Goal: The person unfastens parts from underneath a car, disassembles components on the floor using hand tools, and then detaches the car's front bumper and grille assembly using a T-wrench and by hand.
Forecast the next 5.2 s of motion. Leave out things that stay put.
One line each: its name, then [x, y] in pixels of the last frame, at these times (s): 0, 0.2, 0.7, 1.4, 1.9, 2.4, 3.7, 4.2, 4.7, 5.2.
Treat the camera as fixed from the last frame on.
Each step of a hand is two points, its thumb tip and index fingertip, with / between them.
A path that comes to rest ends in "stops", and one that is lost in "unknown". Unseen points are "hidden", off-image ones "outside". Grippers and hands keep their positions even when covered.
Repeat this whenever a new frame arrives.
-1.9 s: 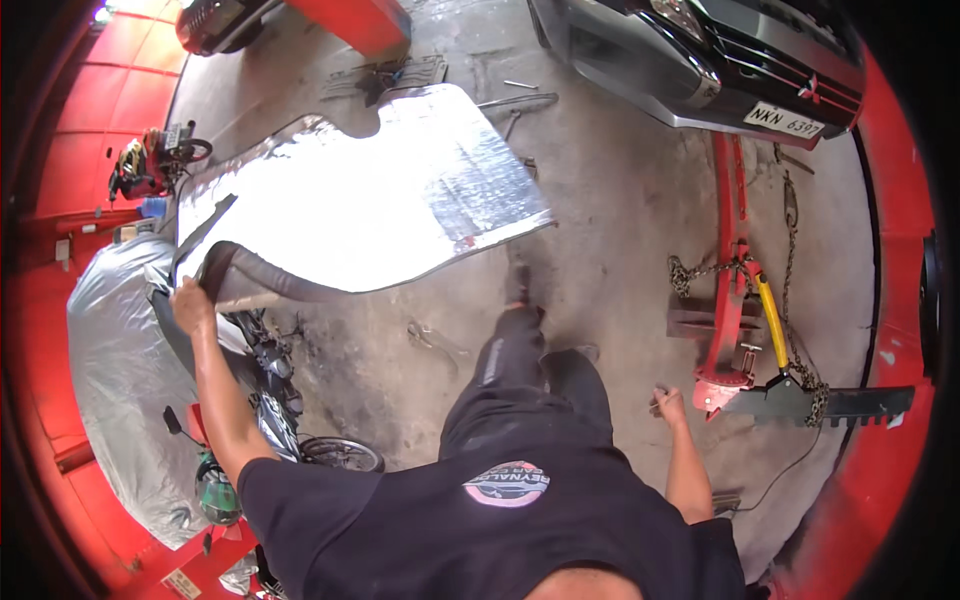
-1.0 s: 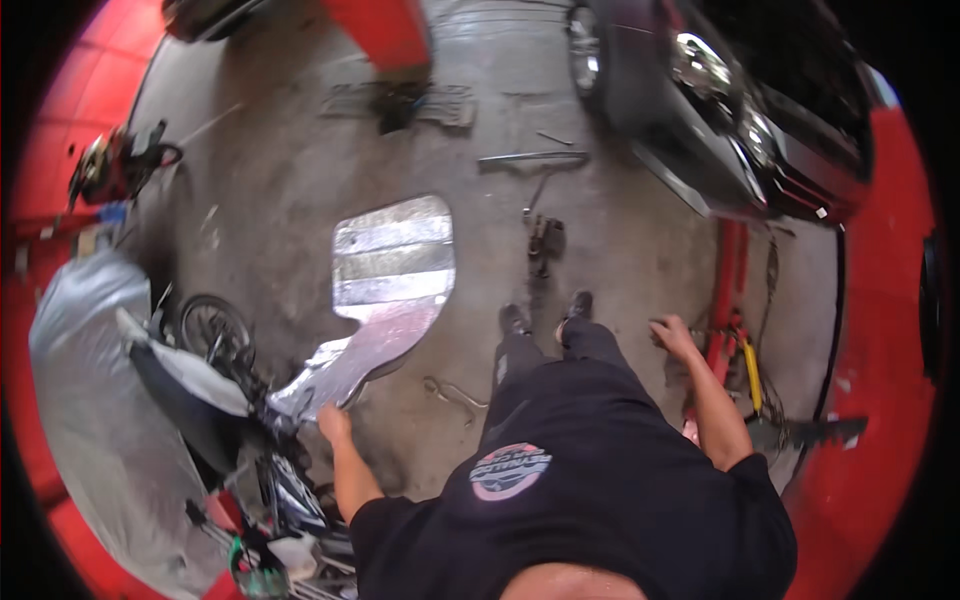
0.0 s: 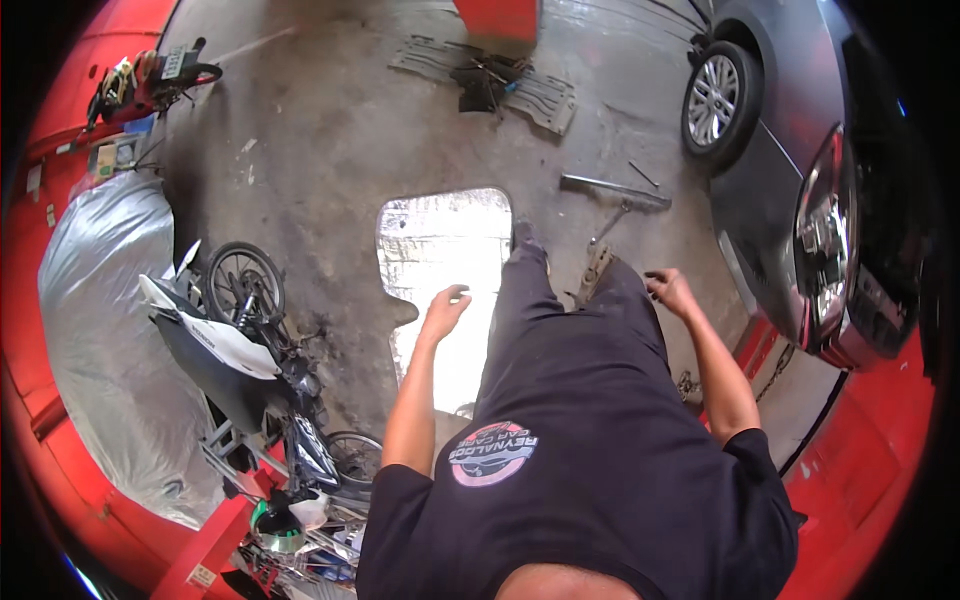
T-handle wrench: hidden hidden hidden hidden [482, 62] [474, 62] [491, 117] [489, 109] stops
short black plastic splash guard: [477, 100] [477, 100] [477, 100] [477, 100] [477, 100] [477, 100] [455, 88] [452, 79] stops
left hand: [468, 301]/[465, 288] [496, 281]/[494, 267] [434, 204]/[440, 191] [341, 141]/[341, 146] [458, 75]/[460, 70] [460, 68]/[461, 68] [456, 96]/[462, 94] [464, 90]/[468, 89] [477, 72]/[483, 69] [478, 71]/[481, 71]
right hand: [648, 282]/[646, 275] [584, 256]/[583, 240] [528, 175]/[529, 174] [383, 141]/[384, 150] [488, 102]/[490, 100] [488, 97]/[493, 92] [488, 150]/[498, 153] [489, 137]/[499, 136] [484, 135]/[492, 138] [475, 138]/[485, 141]

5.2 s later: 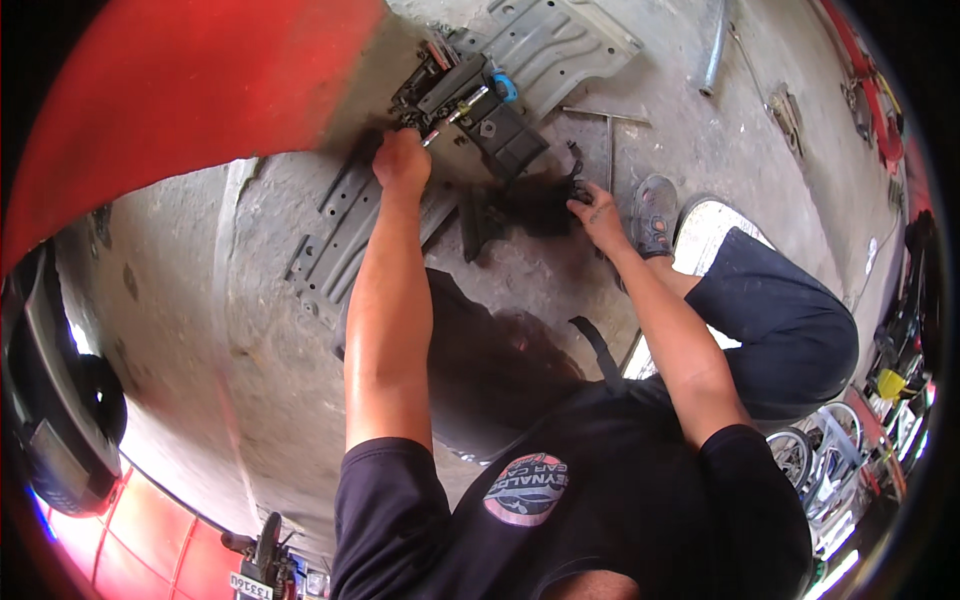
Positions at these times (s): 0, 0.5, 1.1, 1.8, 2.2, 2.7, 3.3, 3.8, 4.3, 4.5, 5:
chrome ratchet wrench: [454, 115] [446, 138] [433, 145] [425, 176] [429, 172] stops
blue-handled screwdriver: [506, 87] [506, 87] [506, 87] [506, 87] [503, 84] [526, 113] [550, 147] [550, 146] [549, 154] [542, 158] hidden
long black plastic splash guard: [497, 127] [497, 127] [497, 127] [497, 127] [497, 127] [457, 129] [488, 151] [490, 164] stops
small dark bolts: hidden hidden hidden hidden hidden hidden hidden [408, 119] [400, 122] [405, 122] [430, 129]
left hand: [411, 148]/[411, 142] [410, 167]/[412, 163] [404, 176]/[402, 175] [400, 207]/[399, 197] [410, 197]/[405, 190] [435, 148]/[413, 122] [461, 122]/[450, 103] [413, 117]/[410, 108] [405, 122]/[403, 115] [410, 124]/[409, 120] [436, 136]/[430, 137]
right hand: [567, 201]/[572, 185] [560, 191]/[562, 173] [567, 193]/[567, 176] [582, 174]/[578, 160] [520, 109]/[509, 84] [529, 128]/[527, 120] [553, 168]/[547, 157] [551, 171]/[547, 157] [550, 184]/[545, 161] [553, 185]/[547, 165] [522, 179]/[521, 161]

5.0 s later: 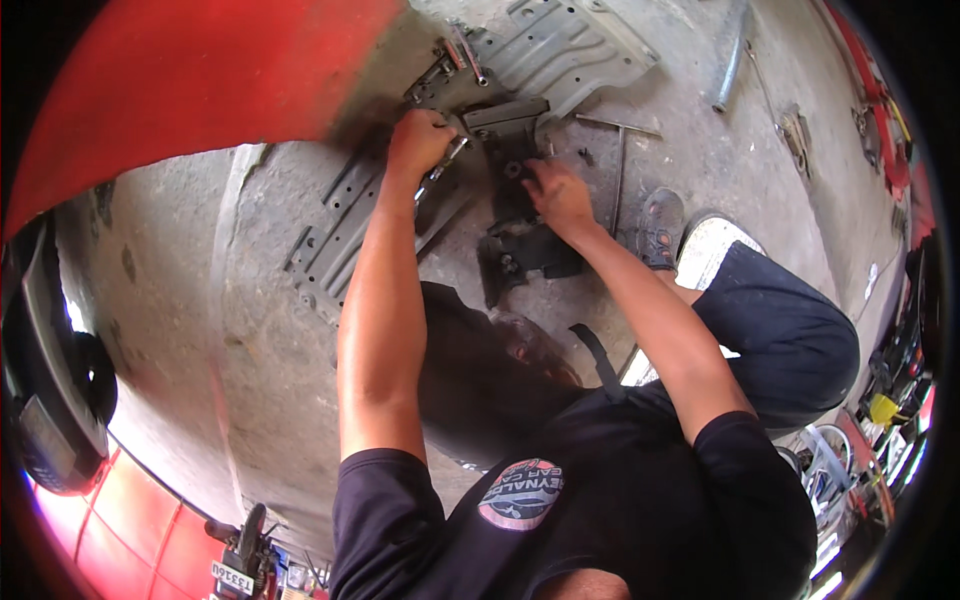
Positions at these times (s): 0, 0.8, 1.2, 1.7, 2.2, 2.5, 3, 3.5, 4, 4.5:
small dark bolts: [442, 124] [537, 143] [535, 138] [496, 119] [462, 104] [453, 107] [455, 116] [447, 122] stops
left hand: [448, 133]/[442, 133] [535, 148]/[535, 148] [533, 138]/[533, 145] [522, 126]/[522, 130] [476, 104]/[475, 105] [472, 106]/[469, 106] [468, 119]/[465, 118] [456, 125]/[454, 123] stops
right hand: [532, 182]/[533, 164] [560, 148]/[553, 152] [555, 148]/[546, 140] [559, 142]/[553, 140] [529, 181]/[526, 173] [568, 181]/[564, 172] [611, 196]/[624, 197] stops

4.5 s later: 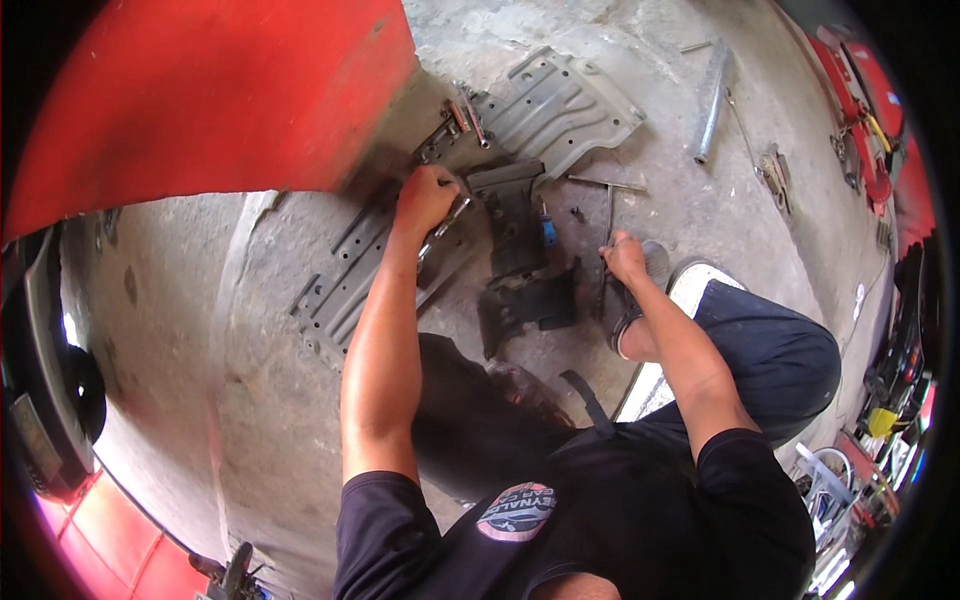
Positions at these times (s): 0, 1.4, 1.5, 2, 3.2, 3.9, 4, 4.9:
small dark bolts: [446, 181] [380, 167] [388, 168] [414, 180] hidden hidden hidden hidden
left hand: [455, 187]/[454, 182] [390, 162]/[388, 161] [397, 163]/[395, 162] [431, 176]/[429, 174] [469, 491]/[471, 484] unknown
right hand: [603, 246]/[617, 244] [600, 250]/[612, 250] [602, 249]/[614, 248] [589, 252]/[599, 246] [817, 450]/[807, 456] unknown

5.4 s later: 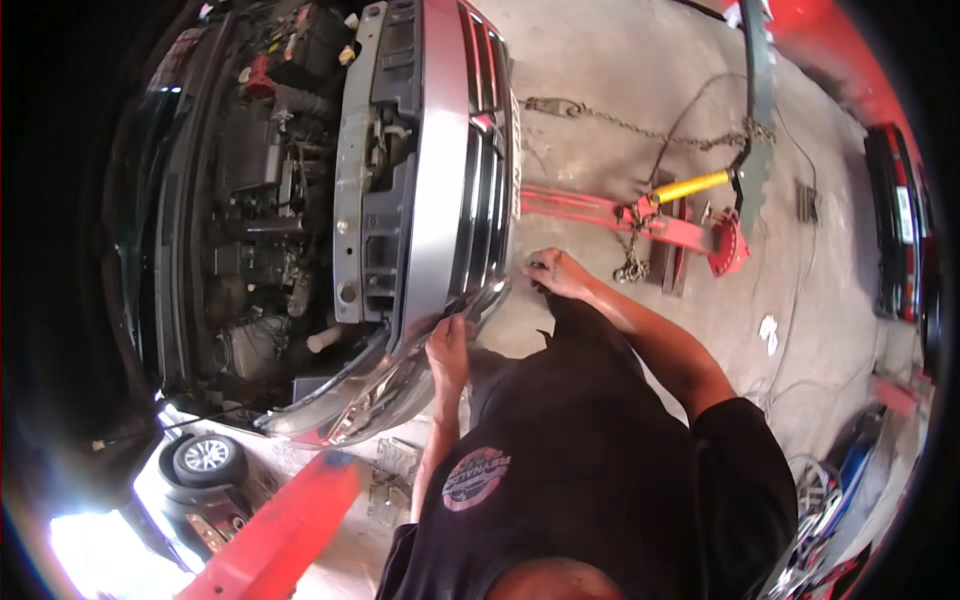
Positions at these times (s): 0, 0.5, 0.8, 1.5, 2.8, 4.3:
small black fastener clips: [537, 265] [544, 184] [546, 141] [428, 74] hidden hidden
left hand: [455, 318]/[461, 316] [472, 271]/[485, 275] [502, 213]/[522, 211] [506, 193]/[511, 182] [525, 100]/[519, 106] [411, 41]/[409, 44]
right hand: [528, 270]/[532, 271] [536, 213]/[545, 221] [538, 149]/[537, 149] [426, 76]/[420, 76] [408, 31]/[411, 30] [515, 50]/[500, 74]

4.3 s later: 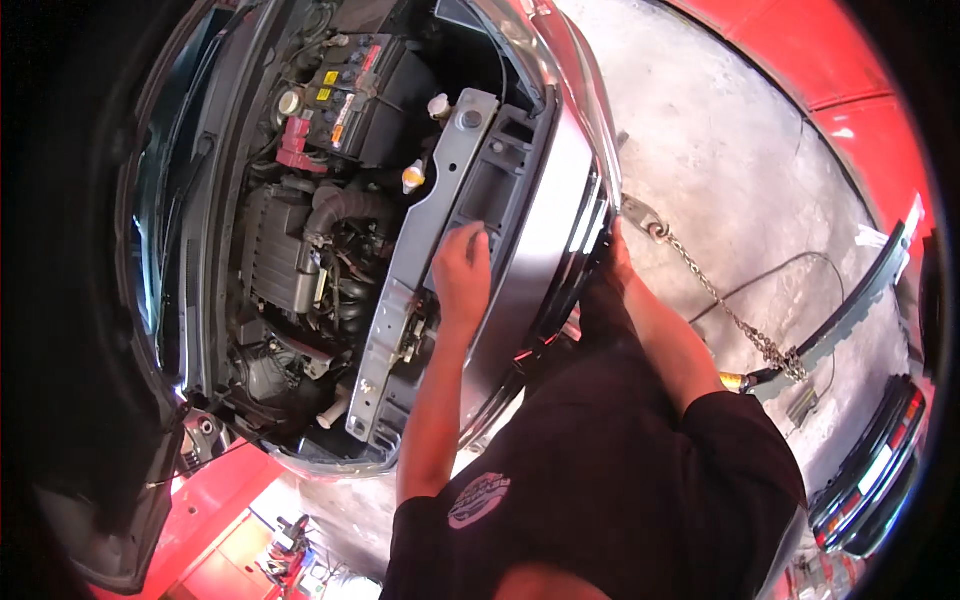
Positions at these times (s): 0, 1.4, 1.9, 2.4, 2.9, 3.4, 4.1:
left hand: [485, 236]/[483, 225] [523, 123]/[524, 118] [524, 123]/[525, 119] [544, 138]/[533, 122] [571, 167]/[538, 139] [568, 164]/[539, 140] [493, 164]/[490, 160]

